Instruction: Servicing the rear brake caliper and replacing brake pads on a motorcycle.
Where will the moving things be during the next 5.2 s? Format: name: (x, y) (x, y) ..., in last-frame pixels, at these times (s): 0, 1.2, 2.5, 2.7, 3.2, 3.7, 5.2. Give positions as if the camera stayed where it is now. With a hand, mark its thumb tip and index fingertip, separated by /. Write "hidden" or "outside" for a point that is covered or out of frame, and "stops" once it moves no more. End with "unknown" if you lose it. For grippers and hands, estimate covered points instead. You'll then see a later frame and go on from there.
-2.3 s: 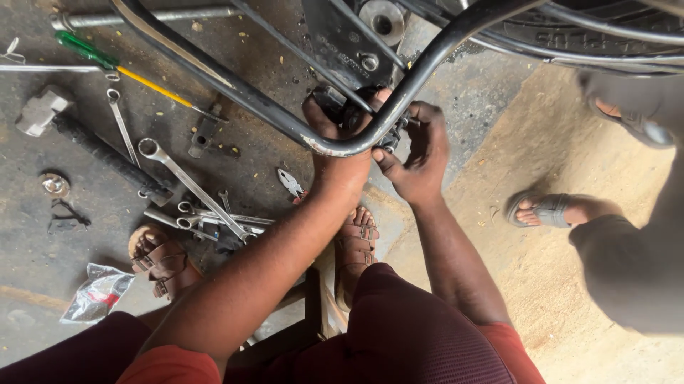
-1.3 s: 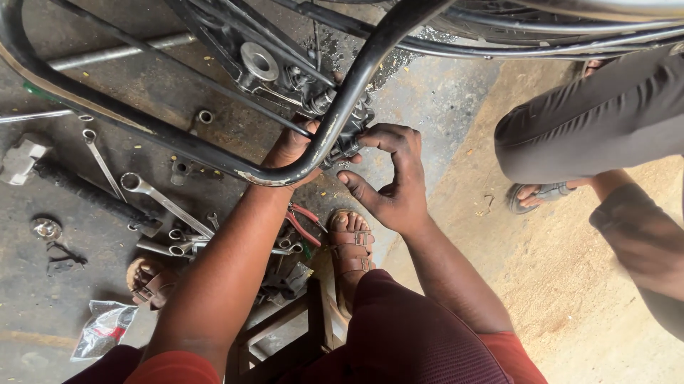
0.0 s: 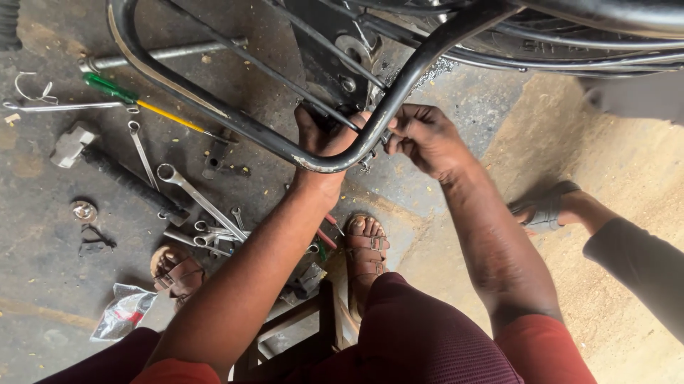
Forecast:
grey metal brake caliper: (358, 130) (356, 131) (357, 147) (357, 147) (345, 142) (362, 129) (385, 129)
thin metal pad pin: hidden (379, 138) hidden hidden (434, 91) (384, 181) (387, 136)
left hand: (366, 114)/(328, 97) (366, 111)/(342, 91) (339, 114)/(361, 121) (341, 116)/(362, 122) (342, 116)/(356, 116) (357, 104)/(330, 101) (376, 108)/(369, 102)
right hand: (392, 125)/(386, 122) (395, 134)/(393, 126) (375, 155)/(382, 144) (450, 129)/(457, 137) (459, 104)/(449, 96) (379, 215)/(384, 199) (376, 158)/(423, 121)

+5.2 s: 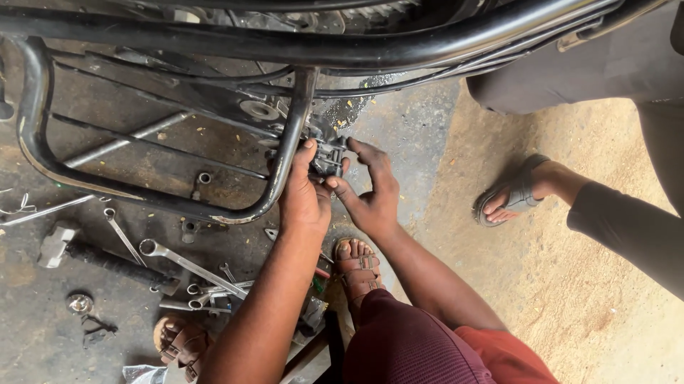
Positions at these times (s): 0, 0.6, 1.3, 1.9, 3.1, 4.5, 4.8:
grey metal brake caliper: (326, 157) (326, 155) (323, 165) (288, 158) (319, 171) (343, 137) (348, 131)
small wire retaining clip: hidden hidden hidden (349, 192) (382, 166) hidden hidden
left hand: (310, 141)/(307, 137) (308, 141)/(303, 137) (302, 160)/(313, 149) (277, 155)/(279, 145) (296, 141)/(352, 139) (309, 147)/(346, 130) (315, 144)/(349, 127)
right hand: (327, 184)/(357, 141) (334, 183)/(347, 132) (326, 197)/(363, 159) (345, 194)/(343, 182) (373, 169)/(373, 150) (338, 196)/(371, 99) (340, 184)/(365, 96)

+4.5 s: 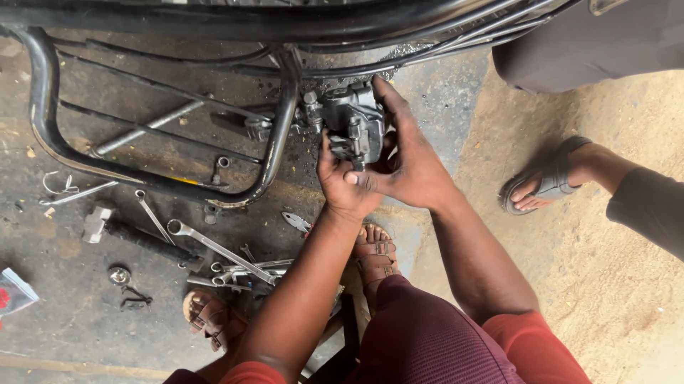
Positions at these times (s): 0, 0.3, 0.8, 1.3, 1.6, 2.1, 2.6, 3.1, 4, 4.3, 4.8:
grey metal brake caliper: (356, 123) (361, 117) (360, 130) (365, 134) (371, 132) (350, 124) (346, 120) (354, 121) stops
small wire retaining clip: hidden hidden hidden hidden hidden hidden hidden (386, 182) (352, 167) (351, 169) (348, 160)
left hand: (323, 134)/(361, 115) (328, 130)/(365, 112) (338, 148)/(354, 118) (309, 136)/(360, 116) (331, 130)/(361, 114) (319, 128)/(338, 106) (313, 126)/(328, 104) (323, 125)/(332, 105) (318, 123)/(349, 111) stops
right hand: (349, 185)/(385, 82) (352, 171)/(379, 79) (355, 170)/(385, 115) (375, 166)/(382, 125) (383, 171)/(378, 135) (362, 181)/(361, 169) (367, 177)/(367, 171) (391, 180)/(394, 176) (365, 176)/(370, 171) (363, 180)/(366, 174) (364, 173)/(365, 167)

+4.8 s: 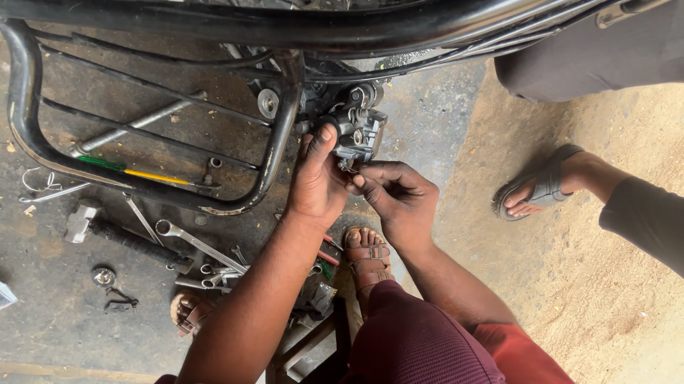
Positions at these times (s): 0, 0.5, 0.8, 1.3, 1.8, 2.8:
grey metal brake caliper: (356, 126) (353, 128) (363, 129) (357, 132) (342, 136) (350, 128)
small wire retaining clip: (347, 167) (347, 164) (363, 164) (360, 168) (353, 168) (341, 167)
left hand: (324, 129)/(347, 120) (333, 132)/(333, 114) (358, 137)/(339, 111) (363, 138)/(334, 129) (346, 137)/(323, 124) (345, 124)/(342, 119)
right hand: (363, 181)/(364, 174) (360, 175)/(363, 167) (369, 173)/(374, 164) (363, 182)/(361, 172) (347, 180)/(339, 170) (342, 180)/(346, 170)

